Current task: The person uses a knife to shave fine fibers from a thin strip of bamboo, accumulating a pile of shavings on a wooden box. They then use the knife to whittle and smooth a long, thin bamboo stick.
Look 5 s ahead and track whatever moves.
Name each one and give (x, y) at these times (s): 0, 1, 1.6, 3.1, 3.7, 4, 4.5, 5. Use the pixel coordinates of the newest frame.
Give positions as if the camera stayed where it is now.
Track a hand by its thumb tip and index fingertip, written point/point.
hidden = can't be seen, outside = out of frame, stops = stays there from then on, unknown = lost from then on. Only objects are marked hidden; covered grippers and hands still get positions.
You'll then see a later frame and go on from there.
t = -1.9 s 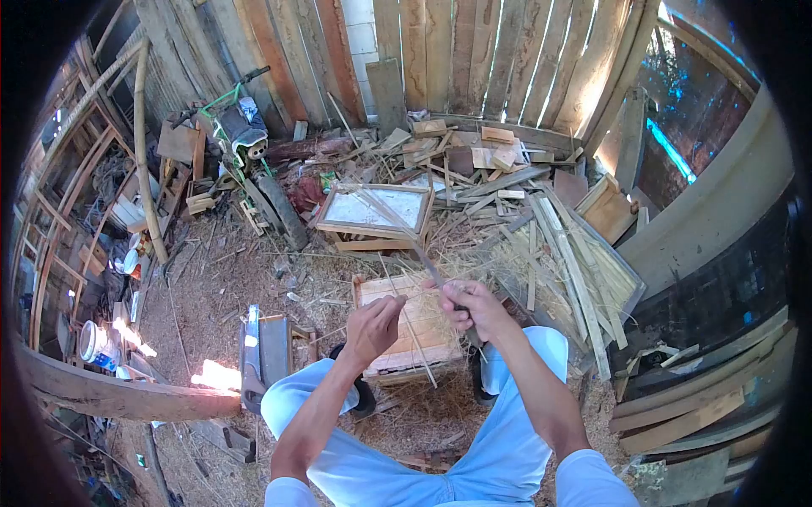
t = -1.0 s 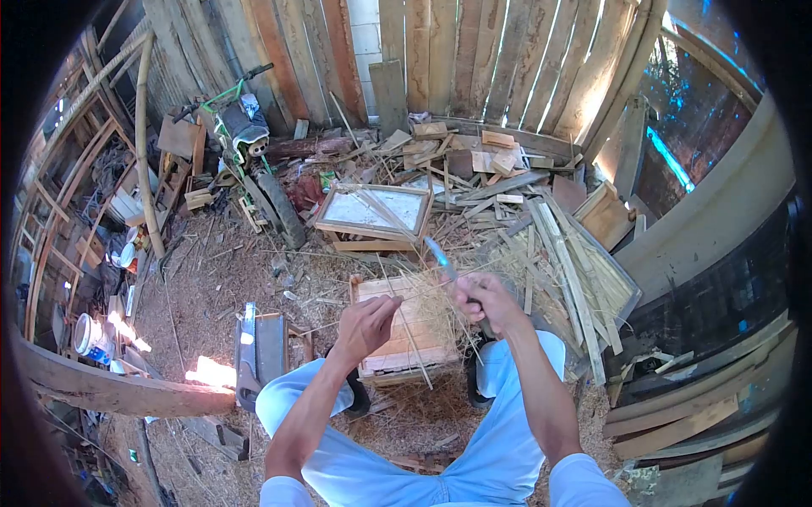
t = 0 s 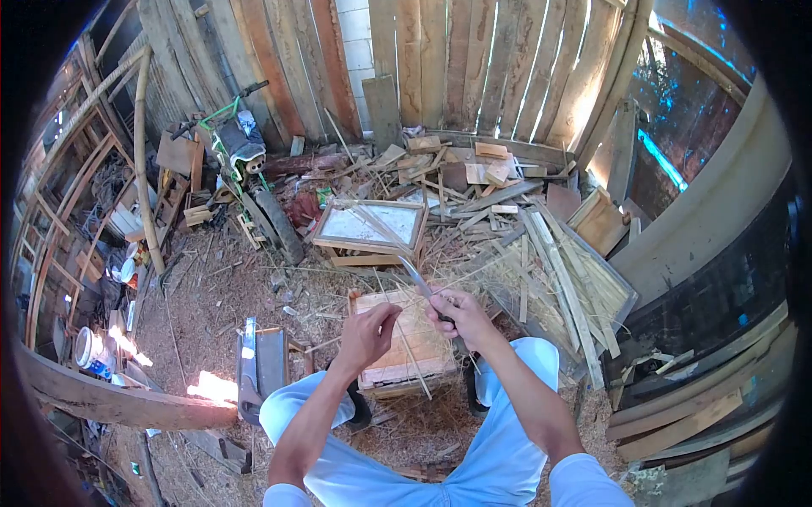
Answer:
knife with dark handle: (428, 294) (430, 299) (518, 270) (487, 269) (484, 280) (484, 262) (475, 259) (472, 265)
long thin bamboo stick: (406, 305) (408, 310) (394, 287) (406, 275) (406, 275) (406, 275) (403, 274) (397, 267)
left hand: (394, 315)/(398, 310) (393, 316)/(397, 313) (355, 312)/(355, 310) (370, 304)/(371, 305) (371, 305)/(373, 305) (370, 305)/(372, 302) stops
right hand: (435, 295)/(423, 290) (436, 298)/(424, 294) (527, 254)/(518, 248) (485, 271)/(486, 245) (490, 273)/(473, 260) (486, 268)/(483, 250) (475, 273)/(469, 259) (485, 268)/(477, 258)

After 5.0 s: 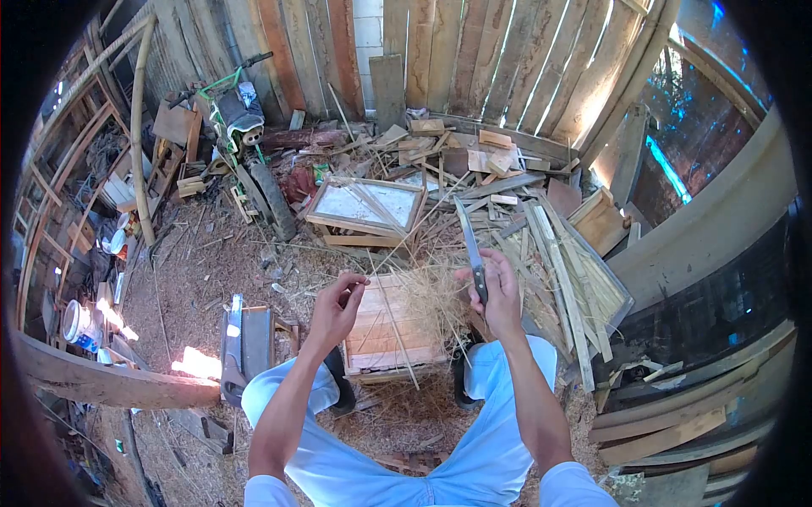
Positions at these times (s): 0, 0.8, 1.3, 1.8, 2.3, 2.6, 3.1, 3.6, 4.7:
knife with dark handle: (475, 256) (481, 256) (458, 272) (456, 268) (439, 293) (445, 280) (447, 278) (452, 279) (454, 280)
long thin bamboo stick: (395, 251) (400, 256) (404, 292) (397, 293) (410, 300) (409, 300) (408, 304) (404, 300) (409, 308)
left hand: (361, 287)/(365, 282) (368, 287)/(370, 282) (386, 302)/(386, 300) (386, 302)/(387, 297) (395, 309)/(396, 306) (394, 308)/(394, 305) (392, 310)/(395, 305) (389, 309)/(390, 304) (396, 313)/(397, 309)
right hand: (488, 260)/(480, 248) (480, 264)/(473, 253) (461, 276)/(452, 256) (461, 269)/(448, 254) (446, 285)/(427, 275) (448, 287)/(431, 280) (454, 281)/(437, 280) (458, 281)/(440, 275) (462, 280)/(446, 281)

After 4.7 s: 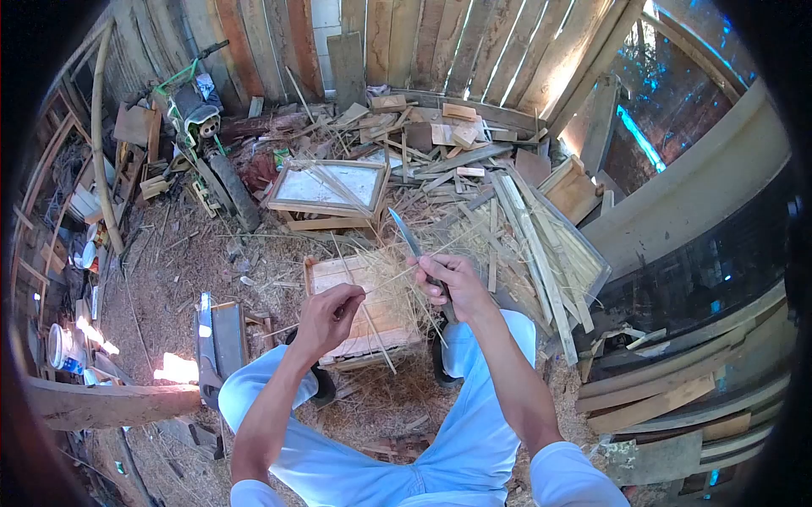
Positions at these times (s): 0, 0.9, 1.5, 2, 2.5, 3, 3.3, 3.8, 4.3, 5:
knife with dark handle: (419, 257) (393, 270) (389, 275) (420, 254) (421, 254) (419, 258) (409, 264) (396, 268) (465, 247) (414, 263)
long thin bamboo stick: (373, 292) (376, 286) (379, 285) (368, 290) (366, 290) (348, 283) (350, 289) (349, 297) (331, 289) (339, 294)
left hand: (361, 298)/(360, 294) (368, 292)/(368, 287) (373, 288)/(371, 284) (359, 295)/(358, 292) (359, 295)/(359, 293) (350, 283)/(349, 279) (357, 289)/(359, 285) (361, 292)/(363, 290) (343, 288)/(343, 288) (357, 291)/(359, 284)
right hand: (427, 257)/(411, 259) (398, 271)/(385, 274) (398, 274)/(388, 280) (425, 254)/(411, 255) (429, 253)/(414, 252) (428, 253)/(415, 245) (413, 260)/(398, 254) (404, 268)/(389, 267) (473, 230)/(461, 222) (419, 261)/(403, 255)

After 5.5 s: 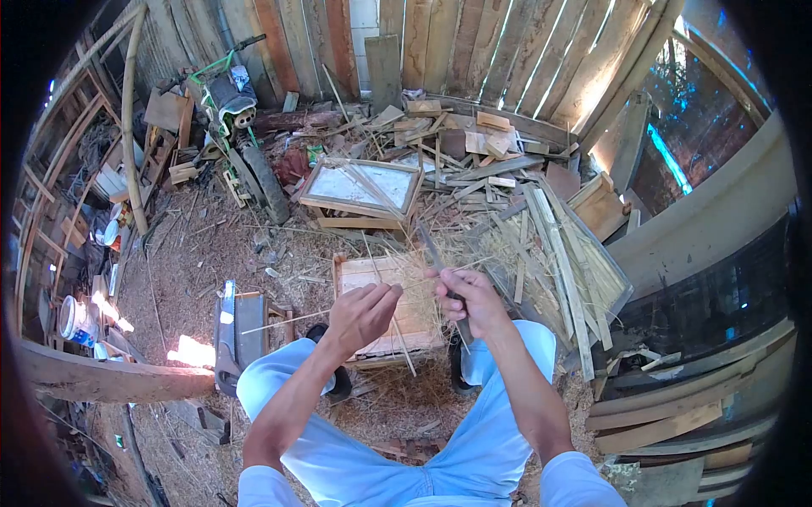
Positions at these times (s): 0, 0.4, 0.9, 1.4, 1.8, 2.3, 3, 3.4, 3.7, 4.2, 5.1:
knife with dark handle: (441, 271) (481, 263) (436, 270) (472, 255) (468, 259) (425, 273) (523, 243) (421, 276) (460, 260) (494, 261) (448, 265)
long thin bamboo stick: (368, 298) (365, 301) (364, 295) (359, 296) (361, 298) (374, 298) (339, 294) (374, 296) (367, 298) (361, 305) (363, 297)
left hand: (394, 298)/(399, 288) (383, 297)/(390, 291) (388, 290)/(391, 281) (385, 295)/(393, 281) (388, 296)/(390, 293) (400, 293)/(400, 290) (355, 284)/(353, 284) (393, 289)/(391, 288) (390, 292)/(386, 291) (385, 299)/(380, 297) (392, 294)/(393, 290)
right hand: (447, 270)/(429, 270) (487, 249)/(472, 250) (442, 271)/(426, 263) (475, 254)/(458, 252) (471, 258)/(455, 255) (432, 277)/(417, 272) (520, 236)/(509, 228) (428, 278)/(413, 273) (461, 261)/(445, 258) (491, 248)/(475, 245) (454, 266)/(436, 263)

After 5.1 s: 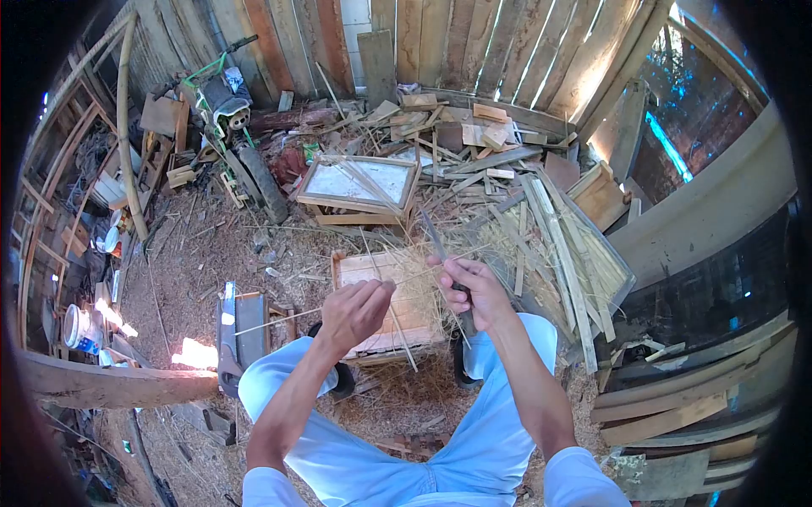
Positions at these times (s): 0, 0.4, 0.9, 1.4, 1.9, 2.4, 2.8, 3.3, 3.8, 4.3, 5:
knife with dark handle: (444, 260) (501, 253) (425, 267) (508, 248) (421, 265) (465, 249) (478, 255) (431, 270) (422, 271) (409, 283) (411, 284)
long thin bamboo stick: (359, 294) (340, 298) (356, 289) (327, 288) (370, 293) (359, 294) (355, 296) (357, 290) (396, 282) (406, 288) (403, 288)
left hand: (389, 290)/(389, 286) (366, 292)/(370, 287) (382, 280)/(384, 279) (351, 281)/(355, 279) (390, 285)/(388, 284) (386, 289)/(383, 290) (382, 293)/(379, 293) (378, 279)/(378, 277) (392, 287)/(388, 285) (400, 297)/(399, 293) (397, 294)/(396, 290)
right hand: (450, 261)/(432, 258) (500, 235)/(486, 236) (431, 270)/(417, 260) (503, 235)/(488, 230) (425, 271)/(411, 263) (468, 249)/(452, 250) (488, 239)/(472, 241) (431, 274)/(417, 265) (429, 279)/(414, 260) (416, 291)/(398, 285) (420, 289)/(403, 281)

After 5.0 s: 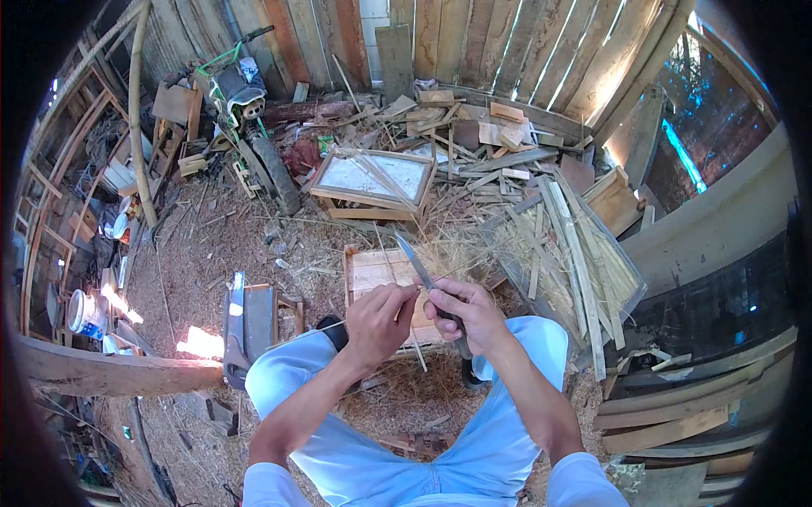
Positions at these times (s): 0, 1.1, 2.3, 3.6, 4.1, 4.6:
knife with dark handle: (429, 284) (463, 271) (426, 298) (478, 272) (484, 274) (530, 260)
long thin bamboo stick: (420, 288) (395, 302) (416, 291) (422, 283) (423, 283) (414, 280)
left hand: (414, 293)/(413, 290) (414, 299)/(416, 299) (419, 292)/(418, 291) (410, 293)/(407, 290) (411, 293)/(407, 294) (399, 288)/(395, 290)
right hand: (438, 289)/(420, 280) (470, 271)/(446, 263) (435, 303)/(419, 277) (478, 267)/(462, 253) (485, 262)/(466, 254) (529, 241)/(512, 231)

